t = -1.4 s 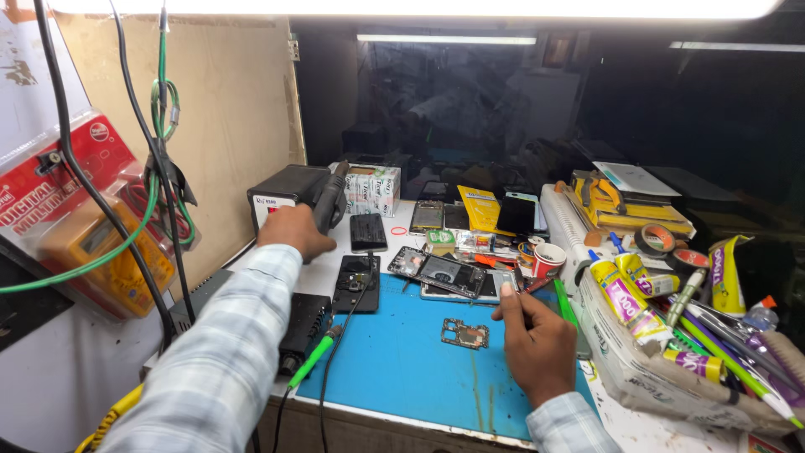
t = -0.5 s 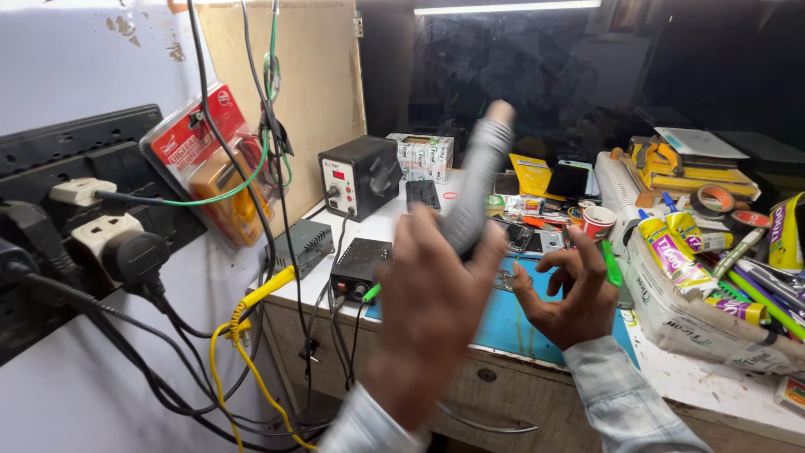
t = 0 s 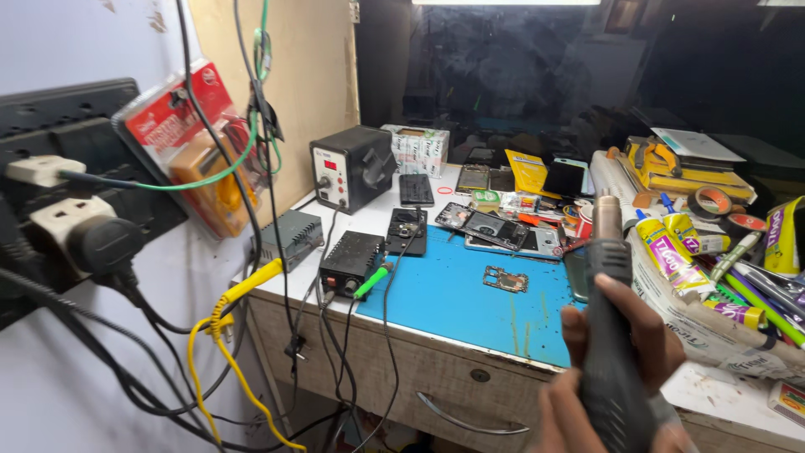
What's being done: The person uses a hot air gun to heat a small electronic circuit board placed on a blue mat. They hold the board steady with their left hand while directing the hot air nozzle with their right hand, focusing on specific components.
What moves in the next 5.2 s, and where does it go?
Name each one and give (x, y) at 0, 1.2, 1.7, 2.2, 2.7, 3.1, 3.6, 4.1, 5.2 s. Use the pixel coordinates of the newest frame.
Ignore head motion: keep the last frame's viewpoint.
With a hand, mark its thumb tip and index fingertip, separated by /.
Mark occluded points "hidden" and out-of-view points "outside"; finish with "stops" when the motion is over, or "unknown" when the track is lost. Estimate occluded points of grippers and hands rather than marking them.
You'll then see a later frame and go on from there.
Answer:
black hot air gun: (611, 340) (714, 237) (683, 206) (663, 189) (629, 187) (617, 189) (612, 193) (604, 191) (583, 197)
left hand: (657, 422)/(589, 390) (401, 342)/(408, 279) (465, 295)/(477, 281) (501, 292)/(493, 266) (485, 161)/(483, 193) (473, 165)/(474, 199) stops
right hand: (571, 298)/(621, 282) (712, 226)/(705, 228) (700, 172)/(679, 183) (659, 165)/(632, 188) (624, 163)/(604, 192) (603, 170)/(591, 198) (600, 172)/(588, 200) (588, 175)/(572, 200) (571, 180)/(553, 204)

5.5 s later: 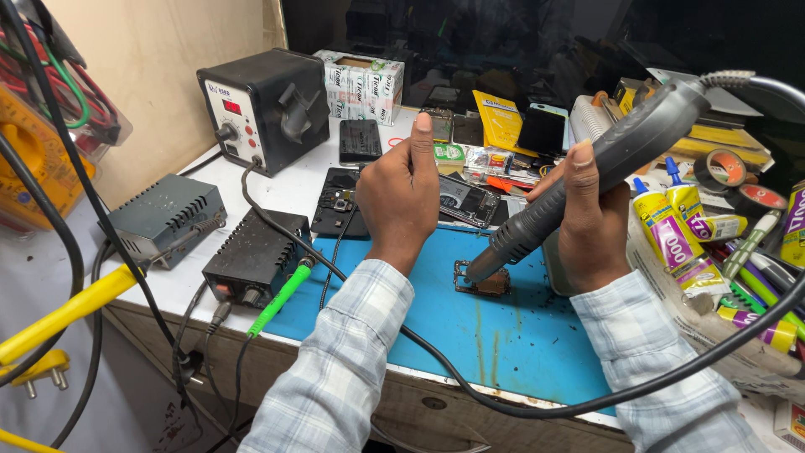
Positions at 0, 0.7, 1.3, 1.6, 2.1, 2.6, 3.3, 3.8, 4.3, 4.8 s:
black hot air gun: (589, 176) (611, 178) (622, 173) (615, 174) (620, 180) (628, 172) (618, 171) (562, 186) (580, 192) (583, 188)
left hand: (426, 121)/(430, 178) (428, 122)/(434, 178) (428, 123)/(435, 180) (428, 123)/(435, 183) (428, 123)/(433, 182) (427, 125)/(433, 183) (429, 125)/(432, 184) (407, 136)/(409, 174) (414, 137)/(420, 188) (418, 135)/(422, 190)
right hand: (583, 152)/(548, 184) (601, 149)/(569, 186) (600, 148)/(574, 181) (595, 150)/(574, 166) (609, 147)/(583, 183) (604, 147)/(592, 177) (597, 144)/(570, 175) (567, 154)/(539, 183) (586, 147)/(548, 190) (596, 147)/(551, 190)

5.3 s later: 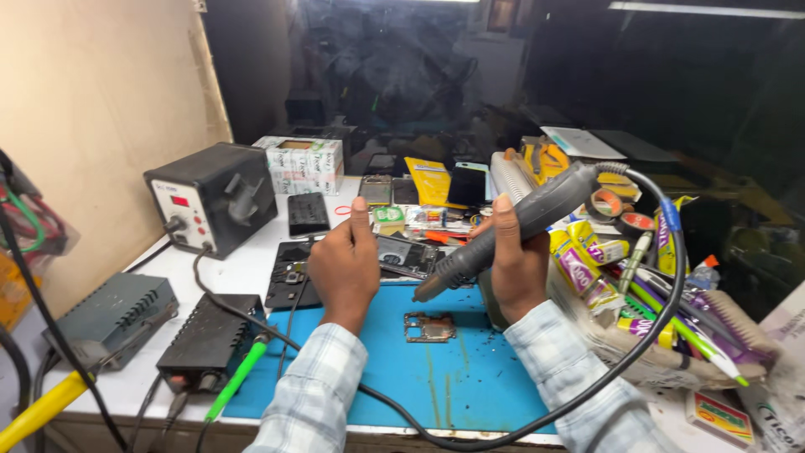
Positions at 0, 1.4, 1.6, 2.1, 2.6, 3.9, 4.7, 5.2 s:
black hot air gun: (506, 232) (514, 237) (520, 235) (535, 225) (520, 231) (511, 231) (508, 231) (515, 232)
right hand: (504, 202)/(480, 229) (503, 204)/(487, 227) (509, 204)/(493, 227) (515, 198)/(508, 224) (502, 206)/(492, 229) (496, 206)/(483, 226) (487, 209)/(474, 228) (508, 202)/(489, 237)

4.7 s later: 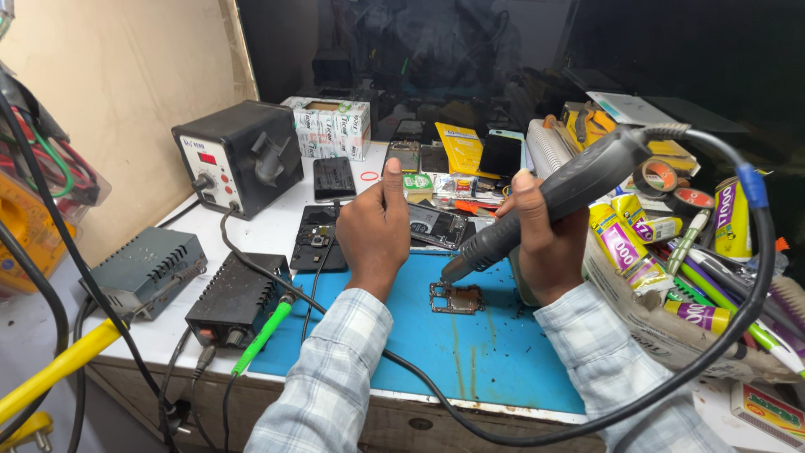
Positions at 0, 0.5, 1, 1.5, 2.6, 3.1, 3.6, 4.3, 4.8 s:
black hot air gun: (545, 204) (553, 206) (553, 198) (559, 201) (548, 203) (555, 200) (567, 199) (555, 198) (530, 206)
right hand: (523, 179)/(507, 200) (547, 172)/(523, 211) (538, 169)/(517, 204) (542, 167)/(525, 203) (528, 172)/(511, 208) (536, 169)/(519, 199) (548, 168)/(539, 197) (543, 165)/(524, 198) (507, 184)/(494, 206)

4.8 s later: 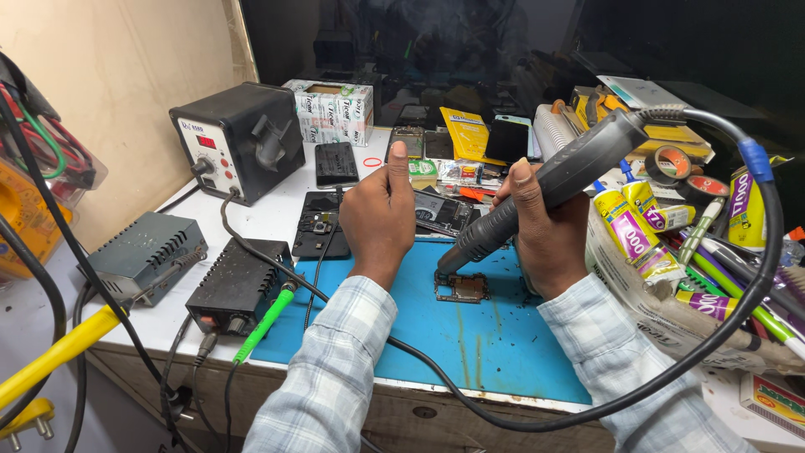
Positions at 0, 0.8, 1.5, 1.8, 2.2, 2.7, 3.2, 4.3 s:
black hot air gun: (541, 193) (552, 187) (582, 185) (602, 185) (604, 188) (601, 189) (663, 186) (583, 185)
left hand: (401, 148)/(409, 196) (401, 148)/(410, 197) (411, 148)/(415, 194) (461, 261)/(446, 245) (448, 300)/(443, 253) (442, 305)/(437, 258) (452, 328)/(450, 260) (398, 194)/(390, 216)
right hand: (518, 169)/(503, 193) (530, 161)/(516, 184) (564, 152)/(544, 185) (595, 146)/(568, 178) (593, 150)/(565, 179) (596, 149)/(566, 181) (728, 142)/(663, 157) (570, 153)/(549, 182)

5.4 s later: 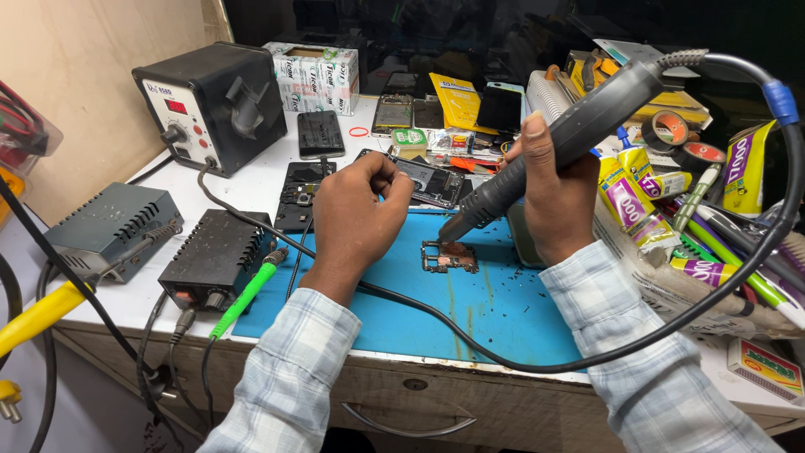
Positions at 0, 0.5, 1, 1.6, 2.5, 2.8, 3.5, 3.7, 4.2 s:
black hot air gun: (551, 151) (541, 157) (572, 146) (560, 153) (538, 162) (538, 162) (541, 157) (545, 156) (552, 151)
right hand: (532, 121)/(512, 158) (526, 127)/(502, 159) (572, 107)/(540, 147) (560, 113)/(526, 156) (527, 129)/(504, 154) (525, 130)/(502, 156) (515, 135)/(500, 160) (515, 134)/(502, 159) (531, 126)/(511, 157)

